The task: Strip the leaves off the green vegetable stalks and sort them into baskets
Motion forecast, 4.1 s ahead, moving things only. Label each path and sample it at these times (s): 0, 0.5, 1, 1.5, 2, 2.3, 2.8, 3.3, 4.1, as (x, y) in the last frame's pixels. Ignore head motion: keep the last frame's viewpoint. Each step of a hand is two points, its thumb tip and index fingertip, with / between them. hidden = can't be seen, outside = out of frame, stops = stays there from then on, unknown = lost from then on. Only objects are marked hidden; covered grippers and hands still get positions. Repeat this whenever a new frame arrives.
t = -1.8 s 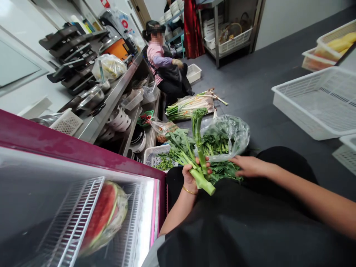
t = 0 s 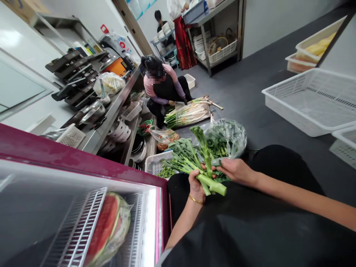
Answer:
thick leafy green vegetable stalk: (201, 177) (199, 178) (203, 179) (208, 175) (209, 172) (215, 170) (215, 169) (206, 169) (197, 167)
green stalk with floret: (205, 151) (203, 151) (218, 157) (220, 152) (221, 152) (228, 147) (227, 147) (208, 150) (203, 145)
left hand: (197, 169)/(203, 168) (197, 172)/(203, 169) (203, 172)/(209, 172) (208, 169)/(213, 168) (209, 167)/(216, 168) (215, 164)/(221, 164) (215, 164)/(221, 164) (206, 166)/(209, 166) (197, 164)/(202, 161)
right hand: (220, 168)/(225, 171) (219, 175)/(224, 178) (217, 149)/(224, 156) (227, 146)/(224, 147) (223, 143)/(227, 147) (230, 138)/(237, 144) (234, 130)/(235, 138) (202, 143)/(201, 145) (197, 142)/(204, 143)

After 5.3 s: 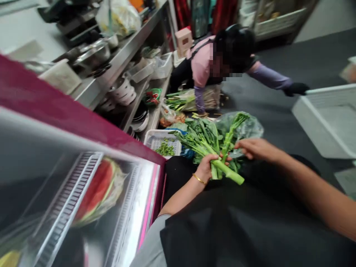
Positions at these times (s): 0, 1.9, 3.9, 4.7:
thick leafy green vegetable stalk: (215, 161) (224, 153) (217, 173) (216, 167)
left hand: (219, 157)/(224, 156) (233, 153)/(230, 150) (219, 173)/(221, 167) (217, 166)/(219, 162)
right hand: (237, 141)/(238, 152) (300, 143)/(295, 144) (238, 167)/(241, 163) (226, 153)/(233, 160)

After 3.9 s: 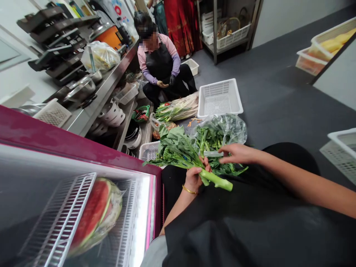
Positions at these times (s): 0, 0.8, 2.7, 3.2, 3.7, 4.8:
thick leafy green vegetable stalk: (199, 169) (198, 164) (217, 156) (213, 158) (194, 156) (200, 159)
thin green vegetable stalk: hidden (204, 153) (328, 125) hidden hidden hidden
short green vegetable stalk: hidden hidden hidden (218, 146) (203, 144) (205, 147)
left hand: (200, 168)/(203, 163) (198, 163)/(201, 159) (221, 154)/(225, 152) (217, 157)/(217, 151) (200, 155)/(196, 153) (207, 157)/(202, 156)
right hand: (219, 160)/(223, 157) (203, 150)/(211, 155) (259, 134)/(251, 140) (217, 147)/(222, 150) (209, 151)/(211, 153) (213, 149)/(217, 155)

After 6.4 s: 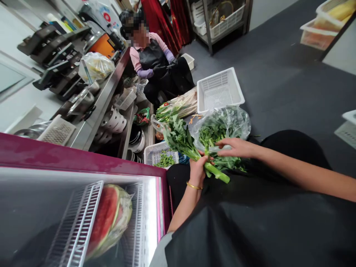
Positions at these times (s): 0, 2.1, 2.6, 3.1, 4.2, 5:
thick leafy green vegetable stalk: (200, 160) (202, 158) (215, 155) (194, 159) (200, 164) (199, 165)
left hand: (208, 155)/(202, 153) (210, 157)/(207, 152) (220, 157)/(227, 153) (199, 151)/(198, 153) (206, 156)/(207, 157) (203, 156)/(205, 158)

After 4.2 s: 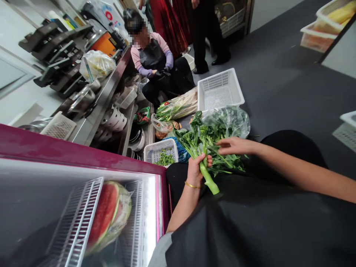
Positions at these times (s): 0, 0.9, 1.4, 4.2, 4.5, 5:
thick leafy green vegetable stalk: (200, 162) (199, 163) (198, 158) (207, 154) (203, 158) (200, 156)
large green leaf: hidden hidden hidden (231, 134) (263, 155) (242, 158)
left hand: (206, 154)/(207, 155) (203, 154)/(205, 157) (204, 152)/(202, 153) (208, 148)/(209, 152) (199, 146)/(208, 154) (201, 150)/(204, 155)

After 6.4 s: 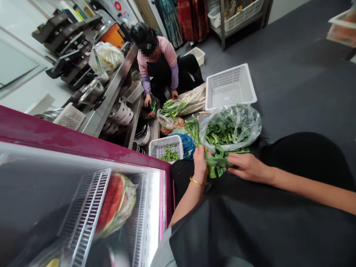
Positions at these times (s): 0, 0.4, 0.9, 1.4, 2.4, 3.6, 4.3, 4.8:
thick leafy green vegetable stalk: (202, 150) (213, 145) (217, 152) (216, 146) (218, 154) (217, 151) (216, 155) (222, 157)
left hand: (202, 145)/(206, 150) (217, 152)/(215, 158) (216, 152)/(221, 156) (223, 154)/(219, 153) (212, 154)/(225, 160) (229, 156)/(219, 154) (217, 152)/(219, 151) (222, 156)/(223, 155)
right hand: (225, 166)/(228, 166) (212, 138)/(221, 143) (224, 154)/(220, 146) (221, 136)/(229, 139) (230, 132)/(223, 134) (221, 140)/(225, 141) (225, 136)/(227, 137) (233, 142)/(228, 140)

